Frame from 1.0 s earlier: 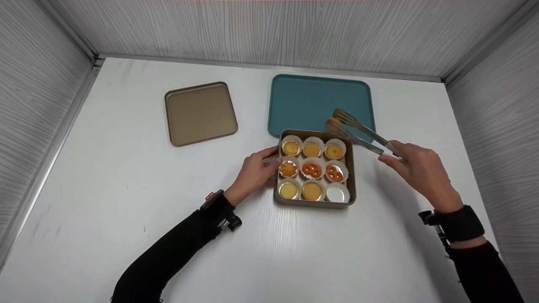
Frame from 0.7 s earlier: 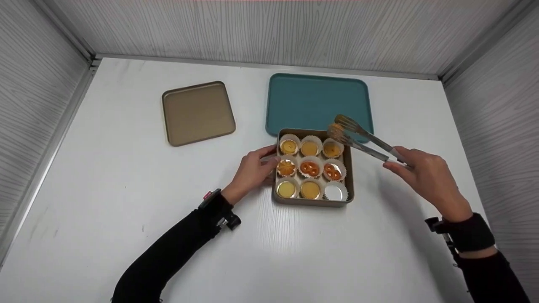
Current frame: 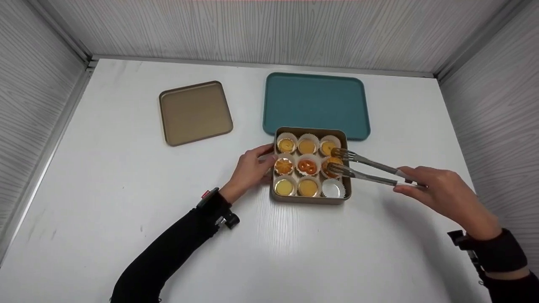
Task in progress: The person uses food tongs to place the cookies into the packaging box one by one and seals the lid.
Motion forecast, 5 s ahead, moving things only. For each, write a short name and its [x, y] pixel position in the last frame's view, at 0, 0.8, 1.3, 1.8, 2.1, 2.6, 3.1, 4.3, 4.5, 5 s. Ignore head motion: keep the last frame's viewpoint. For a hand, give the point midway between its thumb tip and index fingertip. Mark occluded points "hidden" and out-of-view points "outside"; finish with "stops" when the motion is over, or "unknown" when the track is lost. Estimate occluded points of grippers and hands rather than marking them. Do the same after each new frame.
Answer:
metal food tongs: [389, 175] [394, 187] [394, 185] [388, 184] [388, 184] [392, 157] [407, 140] stops
orange swirl cookie: [335, 163] [334, 183] [336, 186] [332, 186] [330, 188] stops
left hand: [272, 146] [272, 145] [273, 146] [272, 145] [272, 146] [272, 146] [272, 146] [272, 146] [269, 145] [189, 109]
right hand: [393, 180] [394, 189] [393, 185] [387, 186] [387, 184] [396, 163] [410, 146] [405, 156] [404, 154] [393, 147]

